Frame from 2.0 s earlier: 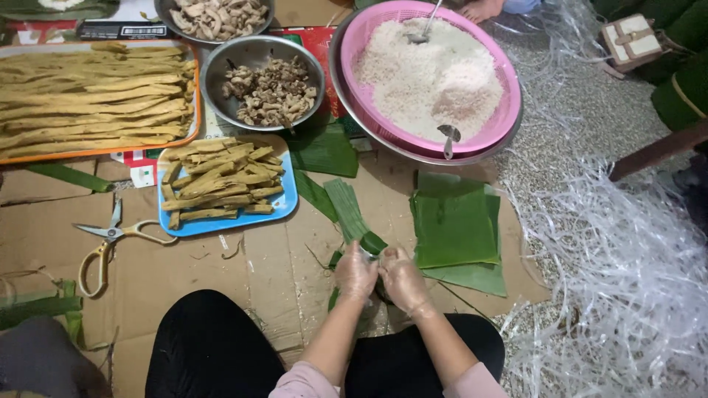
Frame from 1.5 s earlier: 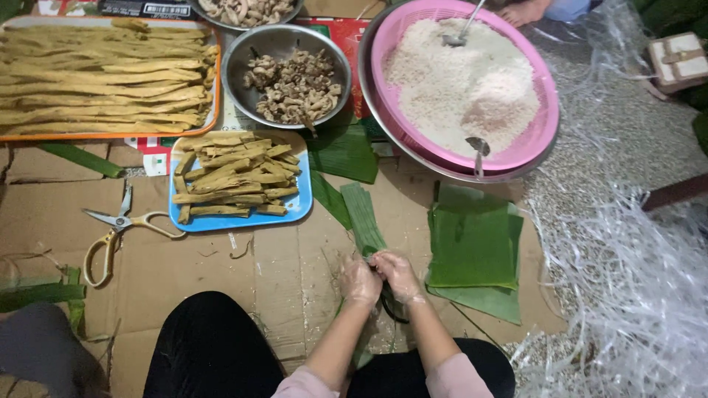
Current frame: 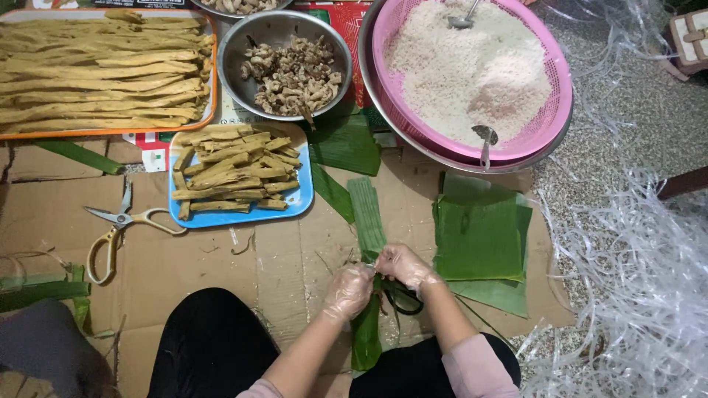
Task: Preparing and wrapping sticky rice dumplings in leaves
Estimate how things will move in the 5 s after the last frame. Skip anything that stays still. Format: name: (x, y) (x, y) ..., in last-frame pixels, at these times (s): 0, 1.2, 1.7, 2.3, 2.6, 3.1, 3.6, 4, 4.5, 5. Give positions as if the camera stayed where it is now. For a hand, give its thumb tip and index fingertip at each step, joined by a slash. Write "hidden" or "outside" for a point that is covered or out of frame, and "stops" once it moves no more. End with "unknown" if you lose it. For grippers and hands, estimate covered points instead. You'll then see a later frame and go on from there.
left hand: (371, 280)/(372, 278) (367, 274)/(372, 270) (363, 269)/(363, 264) (370, 283)/(371, 278) (369, 274)/(370, 268) (379, 266)/(367, 272) (357, 269)/(364, 254) (365, 258)/(367, 260) (366, 260)/(369, 263) (367, 273)/(364, 271)

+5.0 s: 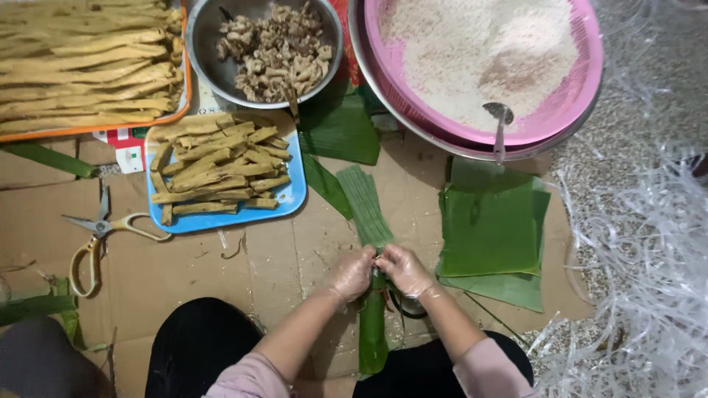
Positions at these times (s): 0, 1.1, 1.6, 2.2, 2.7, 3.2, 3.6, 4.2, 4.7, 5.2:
right hand: (379, 263)/(383, 263) (381, 268)/(381, 266) (376, 265)/(380, 262) (373, 266)/(370, 262) (376, 258)/(376, 255) (380, 254)/(386, 244) (381, 265)/(380, 247) (381, 265)/(379, 262) (382, 266)/(379, 265) (385, 269)/(388, 271)

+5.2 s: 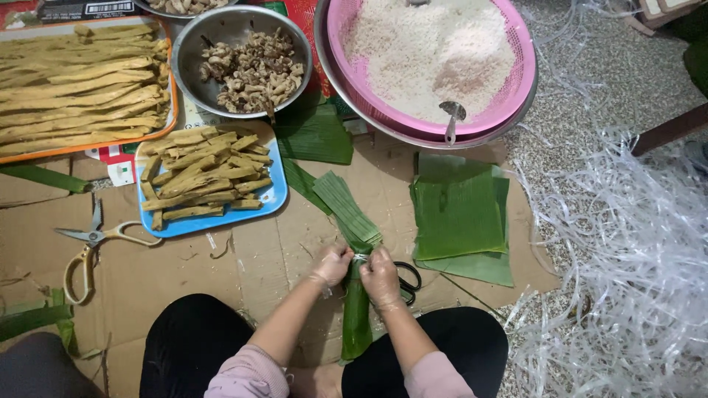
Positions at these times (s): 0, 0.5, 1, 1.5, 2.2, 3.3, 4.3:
banana-leaf rice roll tied with string: (356, 303) (354, 297) (359, 295) (366, 283) (352, 270) (345, 277) (338, 265)
black-handled scissors: (405, 283) (405, 283) (405, 283) (405, 283) (400, 280) (392, 275) (403, 273)
left hand: (353, 254)/(352, 257) (351, 276)/(341, 272) (353, 283)/(348, 261) (348, 299)/(348, 262) (358, 277)/(346, 244) (362, 278)/(347, 255) (347, 265)/(351, 247)
right hand: (366, 264)/(369, 265) (371, 275)/(374, 270) (364, 274)/(365, 276) (391, 241)/(377, 248) (383, 285)/(399, 241) (408, 287)/(402, 278) (398, 323)/(404, 258)

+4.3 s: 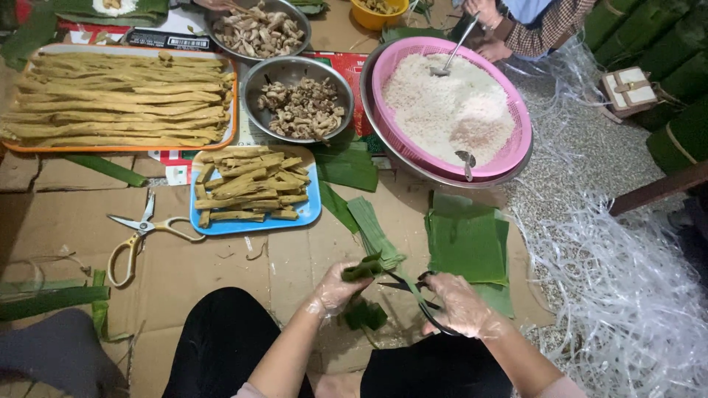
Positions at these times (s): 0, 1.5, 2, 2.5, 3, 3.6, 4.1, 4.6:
banana-leaf rice roll tied with string: (362, 282) (373, 294) (373, 292) (370, 292) (369, 294) (369, 295) (374, 288) (376, 295)
black-handled scissors: (420, 295) (418, 293) (414, 292) (412, 291) (397, 314) (412, 315) stops
left hand: (371, 283)/(375, 268) (387, 296)/(386, 282) (388, 299)/(382, 278) (383, 304)/(380, 281) (374, 310)/(372, 260) (376, 312)/(375, 275) (371, 304)/(373, 266) (374, 303)/(376, 277)
right hand: (417, 335)/(422, 282) (408, 313)/(423, 285) (400, 315)/(415, 282) (407, 301)/(413, 283) (394, 310)/(387, 287) (367, 307)/(372, 272) (376, 300)/(379, 285) (378, 292)/(373, 290)

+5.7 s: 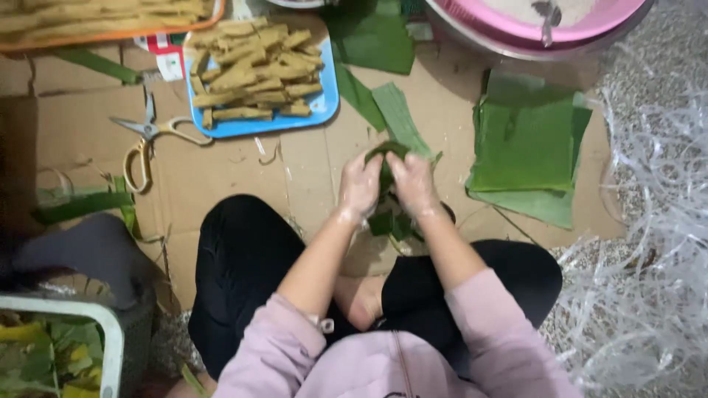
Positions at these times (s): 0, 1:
banana-leaf rice roll tied with string: (387, 177) (380, 194)
left hand: (379, 157)/(385, 150) (373, 185)/(383, 166)
right hand: (390, 155)/(399, 173) (377, 190)/(387, 212)

